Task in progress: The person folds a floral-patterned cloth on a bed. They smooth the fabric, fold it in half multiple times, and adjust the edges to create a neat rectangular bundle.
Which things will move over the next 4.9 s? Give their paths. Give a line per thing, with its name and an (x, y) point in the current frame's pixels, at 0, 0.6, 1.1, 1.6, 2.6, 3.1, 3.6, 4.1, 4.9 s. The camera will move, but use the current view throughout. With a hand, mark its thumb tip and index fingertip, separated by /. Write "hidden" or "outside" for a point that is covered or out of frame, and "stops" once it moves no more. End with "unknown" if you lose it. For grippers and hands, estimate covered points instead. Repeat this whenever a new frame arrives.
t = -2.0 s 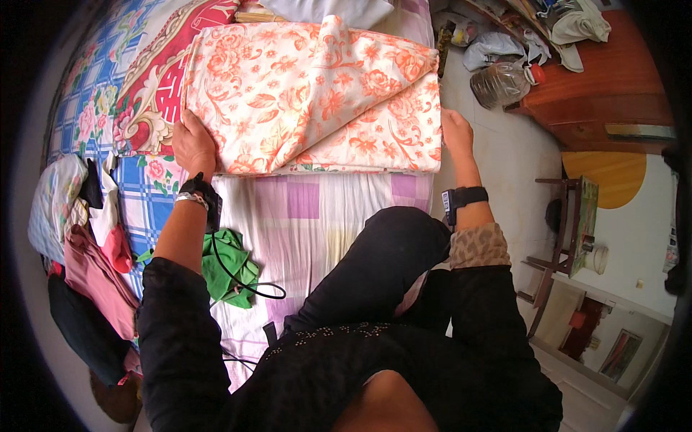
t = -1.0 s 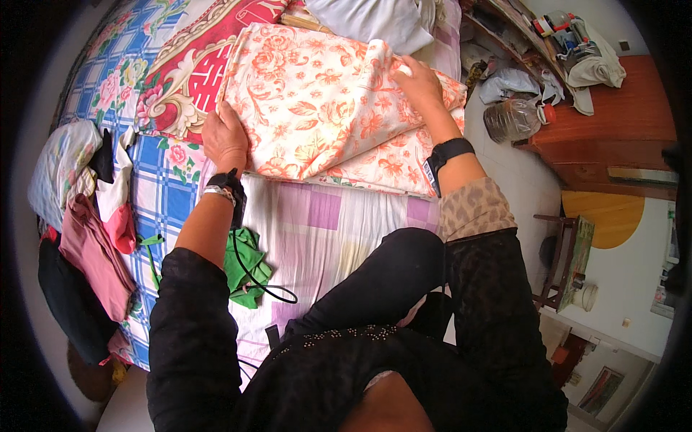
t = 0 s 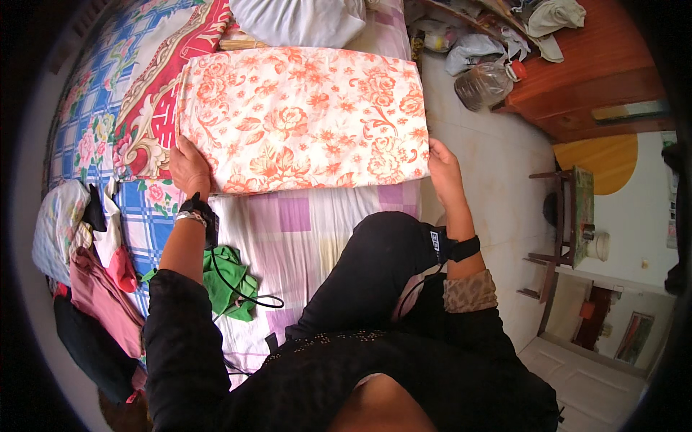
left hand: (182, 134)/(184, 149) (183, 126)/(167, 121) (344, 128)/(330, 103) (342, 128)/(329, 102) (352, 133)/(332, 106) (363, 135)/(354, 104) (362, 135)/(353, 105) unknown
right hand: (422, 148)/(416, 138) (396, 155)/(394, 148) (398, 161)/(396, 162) (402, 148)/(402, 146) (357, 183)/(350, 176) (414, 147)/(404, 146) (406, 121)/(406, 123) (407, 125)/(405, 130) (421, 118)/(418, 121)

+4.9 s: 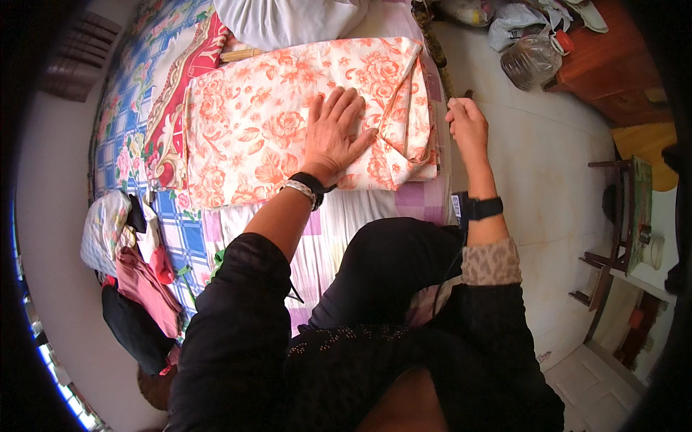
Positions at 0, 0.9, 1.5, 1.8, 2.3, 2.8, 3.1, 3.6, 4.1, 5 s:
right hand: (443, 104)/(441, 107) (435, 139)/(433, 133) (436, 129)/(433, 131) (450, 118)/(446, 126) (473, 116)/(468, 124) (455, 101)/(450, 113) (452, 107)/(450, 119) (421, 127)/(436, 108) (387, 121)/(404, 90) unknown

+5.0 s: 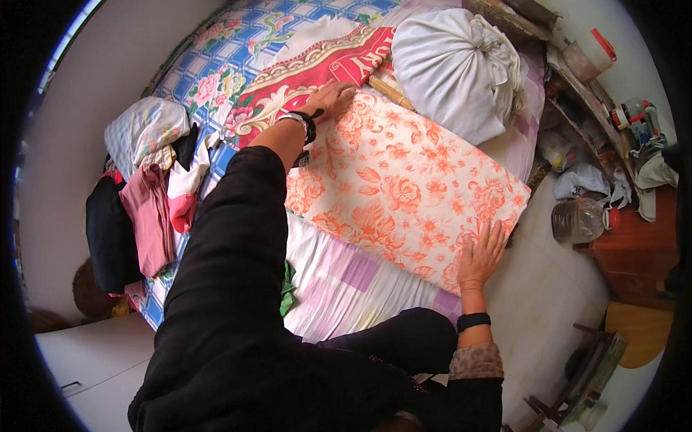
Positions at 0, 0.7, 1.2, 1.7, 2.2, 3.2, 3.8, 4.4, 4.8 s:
left hand: (354, 93)/(353, 84) (316, 153)/(316, 127) (318, 144)/(318, 124) (317, 146)/(313, 123) (320, 144)/(315, 119) (317, 147)/(312, 121) (325, 150)/(318, 127) stops

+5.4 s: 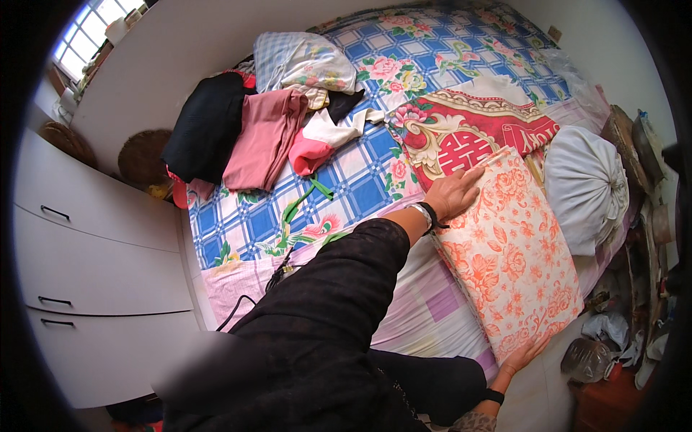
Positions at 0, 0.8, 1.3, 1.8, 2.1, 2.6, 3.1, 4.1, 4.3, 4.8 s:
left hand: (476, 191)/(480, 168) (475, 190)/(479, 167) (475, 191)/(478, 168) (473, 187)/(477, 165) (472, 185)/(476, 161) (470, 183)/(475, 160) (438, 180)/(433, 169) (464, 157)/(467, 145) (502, 171)/(508, 152) (501, 163)/(502, 146)
right hand: (535, 338)/(550, 332) (535, 337)/(548, 333) (533, 340)/(548, 332) (543, 344)/(549, 336) (525, 330)/(544, 325) (525, 334)/(543, 325) (522, 334)/(538, 328) (525, 341)/(532, 342) stops

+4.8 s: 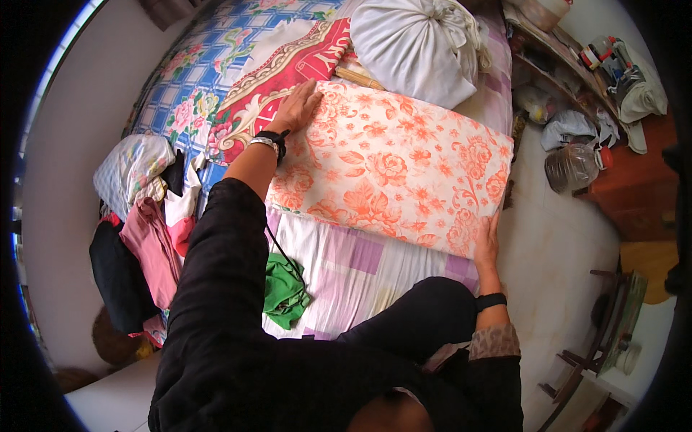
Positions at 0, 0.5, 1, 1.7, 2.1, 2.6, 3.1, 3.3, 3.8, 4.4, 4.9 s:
crumpled green cloth: (283, 289) (283, 289) (274, 307) (190, 298) stops
left hand: (319, 97)/(312, 81) (283, 171)/(275, 145) (274, 294)/(273, 277) (201, 302)/(192, 290) (201, 305)/(191, 291) (206, 308)/(195, 294) (205, 306)/(194, 293) (203, 305)/(195, 295) (230, 342)/(216, 331) stops
right hand: (484, 218)/(495, 210) (479, 208)/(487, 200) (498, 296)/(497, 289) (509, 344)/(508, 335) (537, 382)/(541, 369) (541, 331)/(521, 321) (479, 208)/(472, 217) (534, 211)/(526, 198) (423, 292)/(421, 282) (321, 197)/(320, 180) (195, 94)/(186, 86)

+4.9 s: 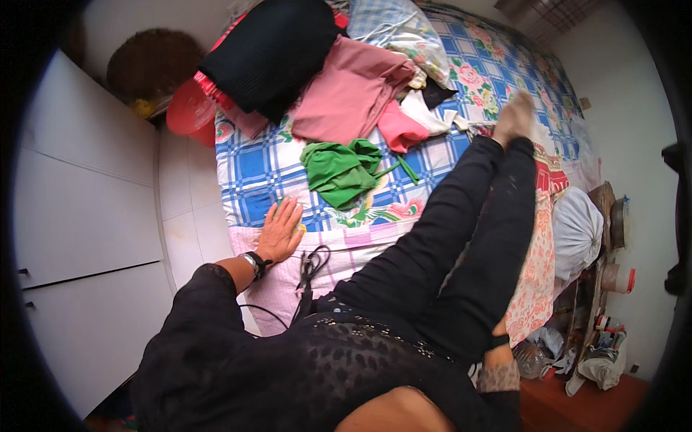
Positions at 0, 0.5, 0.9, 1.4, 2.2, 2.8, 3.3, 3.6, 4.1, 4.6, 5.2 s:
white cloth with orange flowers: (537, 270) (537, 270) (537, 270) (536, 274) (542, 294) (566, 279) (452, 239) (472, 241) (434, 234) (441, 234) (446, 235)
left hand: (300, 232)/(300, 207) (283, 213)/(284, 196) (498, 183)/(503, 168) (505, 211)/(498, 189) (522, 277)/(532, 271) (480, 124)/(479, 94) (317, 195)/(314, 197) (320, 163)/(319, 144) (407, 287)/(424, 252) (426, 294)/(449, 280) (393, 218)/(406, 219)
right hand: (512, 103)/(517, 93) (473, 283)/(465, 281) (507, 317)/(520, 315) (518, 326)/(524, 323) (517, 323)/(524, 321) (521, 309)/(525, 304) (512, 273)/(490, 271) (501, 273)/(496, 268) (476, 288)/(470, 284) (484, 282)/(477, 278) (492, 273)/(487, 268)

